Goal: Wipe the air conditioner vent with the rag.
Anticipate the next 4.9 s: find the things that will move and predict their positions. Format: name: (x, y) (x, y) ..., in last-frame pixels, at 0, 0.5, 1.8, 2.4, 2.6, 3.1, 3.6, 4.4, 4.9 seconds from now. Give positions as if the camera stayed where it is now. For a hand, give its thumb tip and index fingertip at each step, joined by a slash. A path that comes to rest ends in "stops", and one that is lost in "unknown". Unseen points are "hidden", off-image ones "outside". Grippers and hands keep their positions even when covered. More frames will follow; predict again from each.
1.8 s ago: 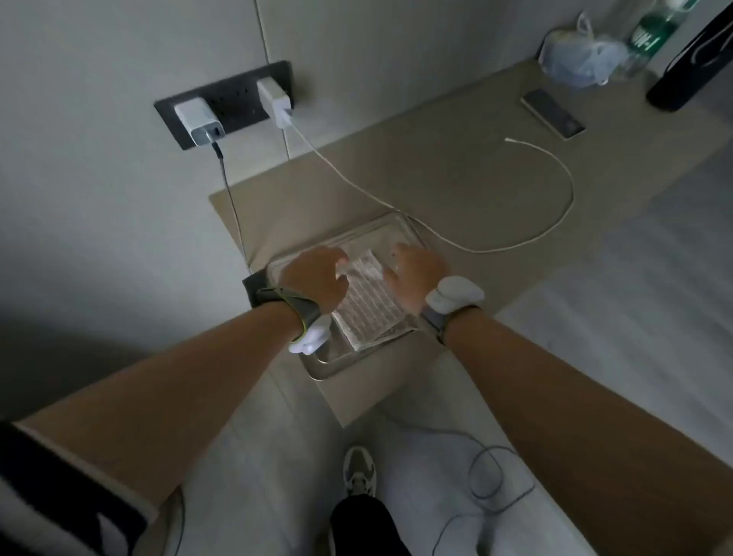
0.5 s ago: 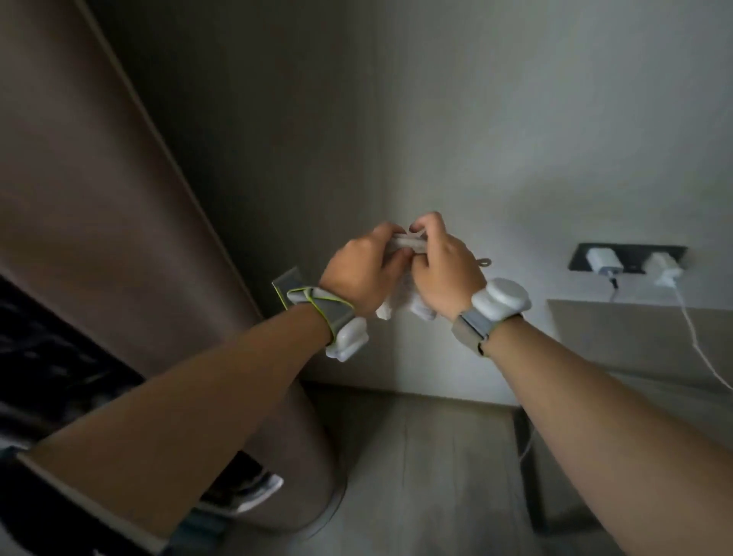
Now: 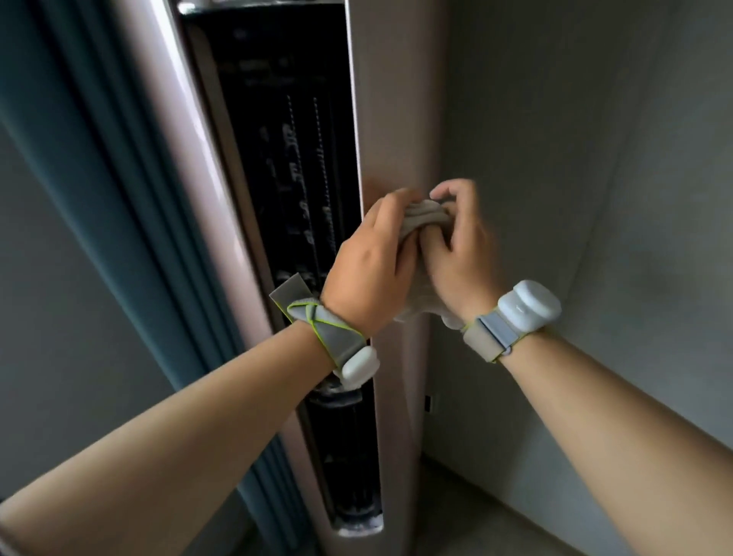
beige striped rag: (420, 261) (312, 190) (316, 161) (318, 195) (313, 145) (324, 210) (317, 155) (288, 152) (263, 118)
left hand: (406, 236)/(412, 199) (291, 144)/(271, 107) (205, 115)/(160, 43) (204, 118)/(162, 43) (202, 119)/(162, 44) (215, 167)/(181, 100) (224, 188)/(185, 126) (228, 191)/(191, 136) (230, 194)/(190, 137)
right hand: (431, 227)/(430, 200) (323, 143)/(330, 101) (318, 179)/(316, 117) (317, 213)/(329, 153) (317, 170)/(324, 91) (326, 230)/(339, 170) (316, 181)/(328, 107) (286, 180)/(287, 108) (281, 136)/(264, 79)

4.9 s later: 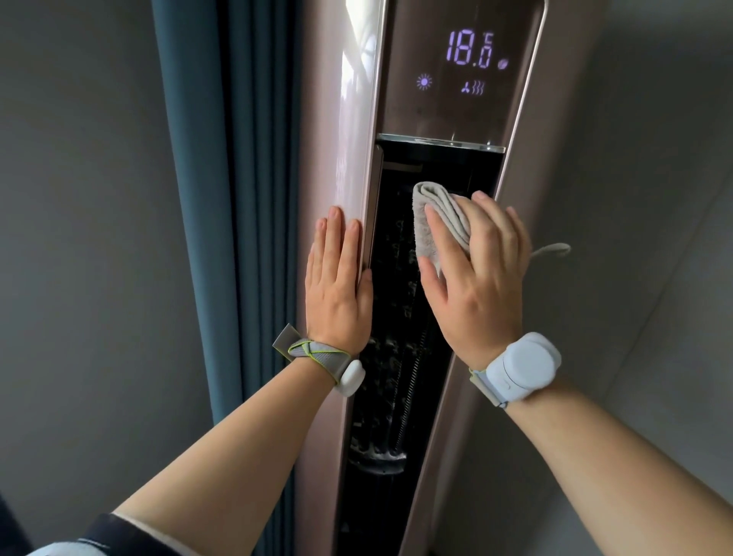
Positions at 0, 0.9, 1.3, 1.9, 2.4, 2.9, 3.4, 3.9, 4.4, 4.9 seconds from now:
beige striped rag: (440, 232) (413, 279) (407, 301) (408, 292) (414, 264) (408, 310) (402, 253) (395, 266) (393, 260) (392, 308)
right hand: (436, 240)/(440, 200) (407, 289)/(413, 241) (403, 310)/(411, 262) (407, 303)/(416, 251) (404, 283)/(425, 223) (403, 325)/(413, 275) (399, 267)/(410, 208) (382, 284)/(394, 226) (383, 278)/(395, 216) (382, 326)/(383, 266)

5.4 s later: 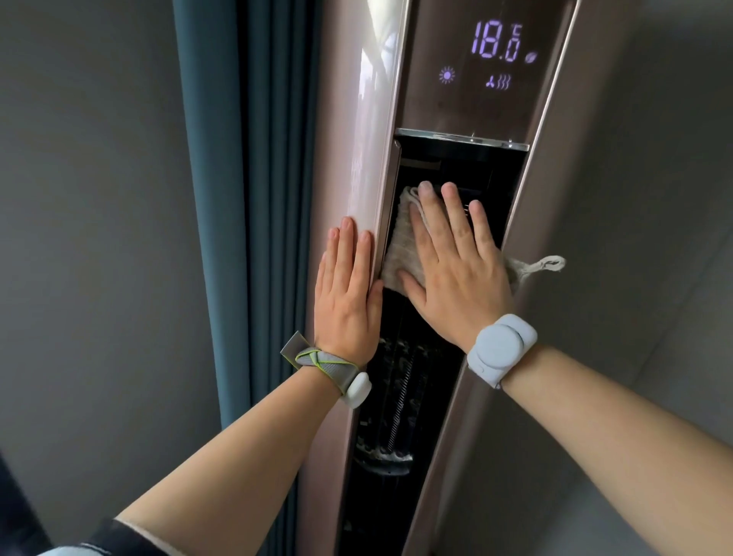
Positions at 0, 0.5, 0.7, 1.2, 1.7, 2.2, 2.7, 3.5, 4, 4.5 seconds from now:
beige striped rag: (410, 243) (403, 302) (397, 326) (388, 364) (376, 411) (384, 373) (374, 418) (375, 423) (396, 371) (390, 415)
left hand: (371, 274)/(358, 230) (370, 274)/(358, 232) (369, 276)/(356, 234) (367, 336)/(339, 295) (362, 358)/(335, 318) (362, 359)/(335, 319) stops
right hand: (400, 260)/(421, 192) (413, 303)/(402, 259) (410, 324)/(395, 285) (375, 379)/(378, 331) (378, 426)/(367, 382) (378, 387)/(380, 342) (377, 430)/(366, 387) (385, 432)/(366, 393) (396, 382)/(405, 336) (390, 429)/(392, 383)

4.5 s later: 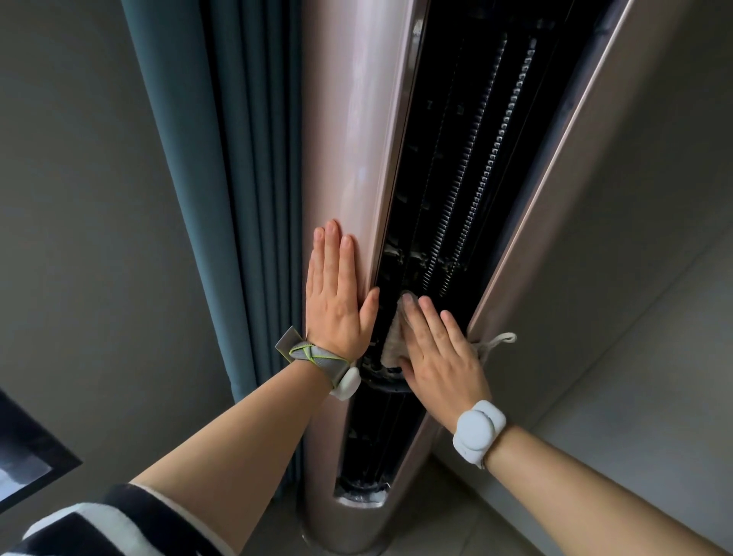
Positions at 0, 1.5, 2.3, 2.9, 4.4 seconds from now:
beige striped rag: (402, 334) (407, 309) (429, 303) (414, 357) (426, 334)
right hand: (401, 348)/(405, 300) (410, 324)/(414, 271) (441, 313)/(451, 262) (429, 368)/(417, 325) (449, 342)/(438, 295)

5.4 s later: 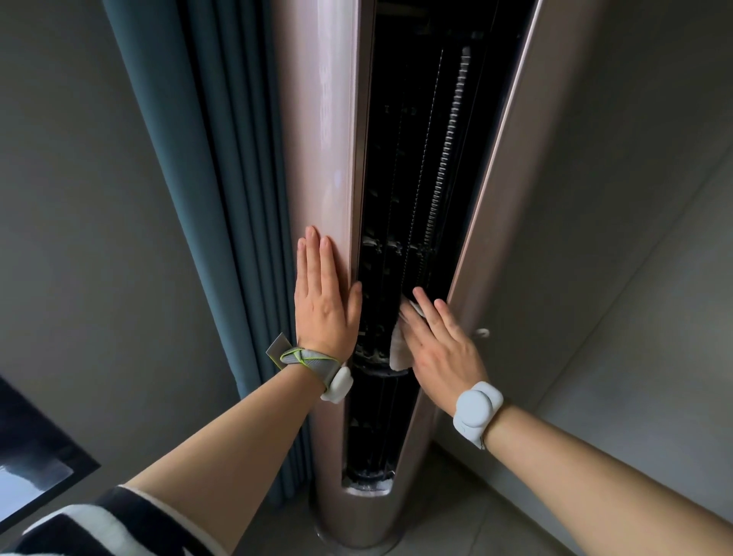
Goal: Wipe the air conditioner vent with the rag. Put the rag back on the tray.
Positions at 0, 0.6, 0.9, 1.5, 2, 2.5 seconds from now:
beige striped rag: (404, 337) (406, 339) (440, 367) (544, 470) outside outside
left hand: (355, 277)/(321, 237) (419, 366)/(400, 345) (431, 376)/(430, 383) (521, 448)/(513, 433) outside/(665, 525) outside
right hand: (421, 345)/(407, 304) (440, 350)/(407, 314) (453, 362)/(443, 331) (548, 442)/(559, 453) outside outside

